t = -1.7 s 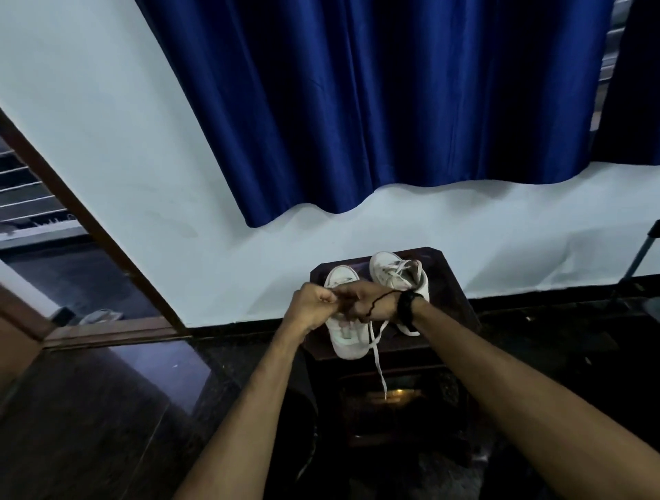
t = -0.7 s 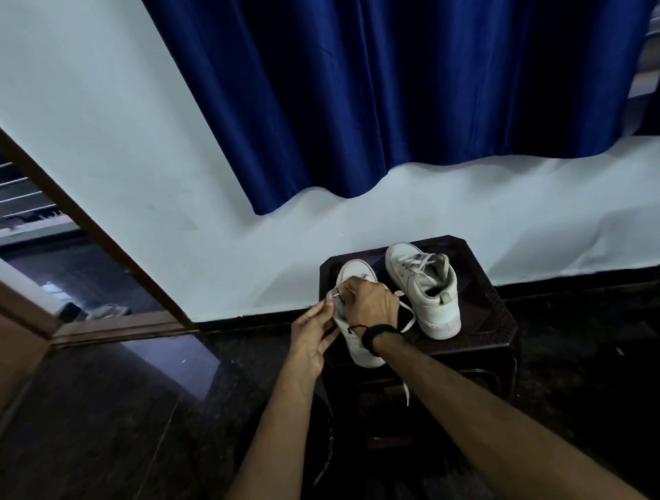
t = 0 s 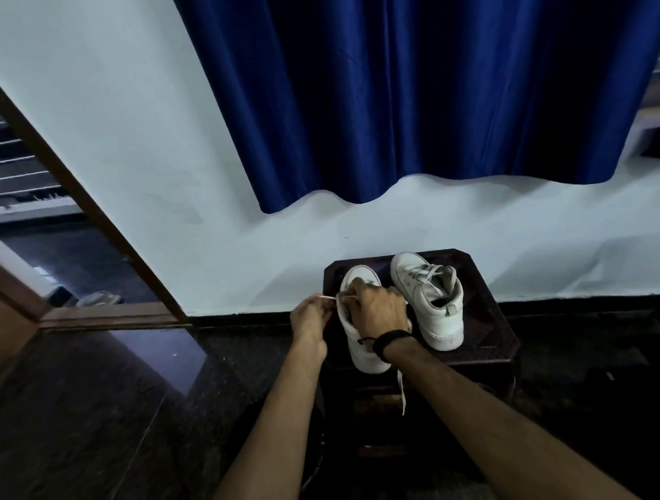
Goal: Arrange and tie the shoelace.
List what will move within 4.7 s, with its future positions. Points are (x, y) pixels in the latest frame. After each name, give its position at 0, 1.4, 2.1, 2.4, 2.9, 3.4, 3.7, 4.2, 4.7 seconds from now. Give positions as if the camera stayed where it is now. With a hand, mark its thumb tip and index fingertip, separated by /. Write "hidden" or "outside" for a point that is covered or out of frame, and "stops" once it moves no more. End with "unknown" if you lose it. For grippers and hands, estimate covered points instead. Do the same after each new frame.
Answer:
white shoelace: (333, 298) (324, 301) (356, 298) (355, 294) (356, 295) (361, 293) (362, 295) (363, 258) (364, 244)
left hand: (326, 302)/(327, 296) (239, 294)/(246, 290) (301, 304)/(318, 282) (292, 323)/(308, 335) (343, 319)/(333, 310) (348, 312)/(342, 315) (331, 260)/(322, 274) (328, 159)/(323, 163) (330, 125)/(333, 141)
right hand: (346, 297)/(359, 298) (376, 308)/(393, 291) (393, 298)/(393, 299) (378, 301)/(383, 300) (385, 294)/(390, 288) (387, 295)/(401, 293) (388, 254)/(393, 267) (393, 167)/(401, 173) (402, 98)/(389, 95)

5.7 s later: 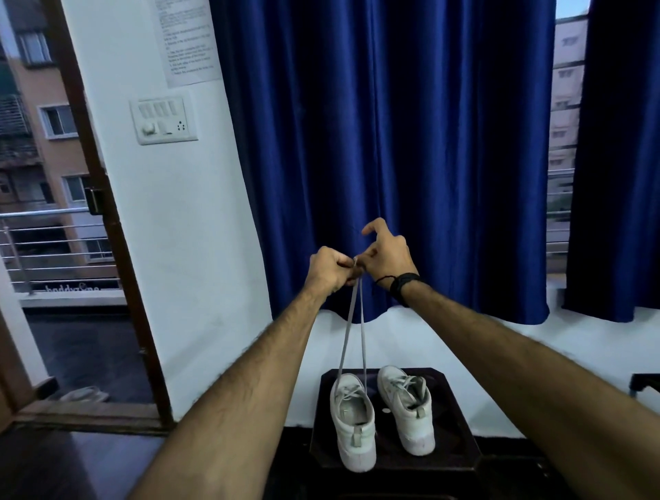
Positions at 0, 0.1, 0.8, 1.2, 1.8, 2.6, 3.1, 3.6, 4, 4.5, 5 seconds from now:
white shoelace: (355, 328) (356, 328) (355, 324) (351, 317) (350, 316) (346, 320) (352, 327) (358, 339) (351, 348) (351, 354) (355, 360)
left hand: (362, 270)/(358, 271) (362, 268)/(360, 272) (357, 259)/(359, 264) (352, 247)/(357, 248) (344, 240)/(348, 241) (349, 250)/(346, 252) (340, 251)/(344, 251) (294, 288)/(297, 290) (326, 343)/(327, 330) (354, 345)/(361, 351) (361, 341)/(356, 344)
right hand: (360, 259)/(365, 236) (357, 255)/(369, 238) (339, 422)/(343, 390) (341, 418)/(346, 385) (345, 416)/(349, 387) (345, 291)/(333, 295) (351, 278)/(334, 285) (357, 321)/(346, 317) (352, 323)/(340, 321) (362, 326)/(350, 324) (366, 353)/(361, 344)

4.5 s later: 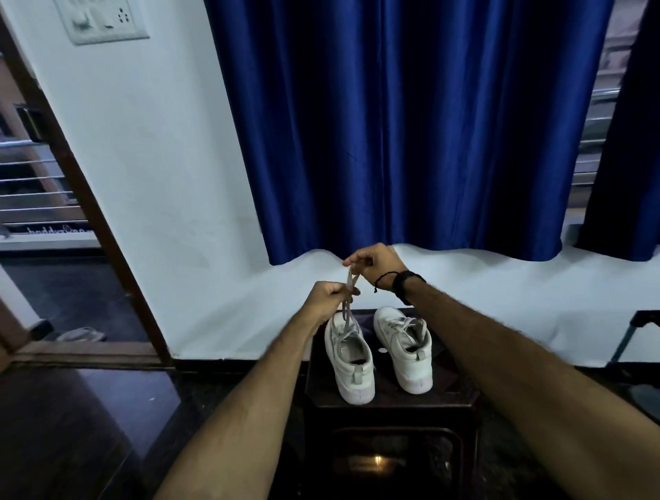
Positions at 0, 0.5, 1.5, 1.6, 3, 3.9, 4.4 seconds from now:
white shoelace: (349, 301) (353, 308) (354, 317) (356, 316) (341, 332) (359, 336) (359, 336)
left hand: (351, 289)/(359, 295) (359, 285)/(353, 288) (348, 334)/(345, 324) (353, 345)/(347, 343) (328, 350)/(337, 342) (377, 373)/(358, 356) (363, 372)/(364, 356)
right hand: (360, 269)/(347, 267) (364, 297)/(359, 288) (356, 288)/(353, 299) (356, 290)/(351, 298) (347, 338)/(343, 332) (384, 328)/(399, 326) (387, 369)/(382, 349)

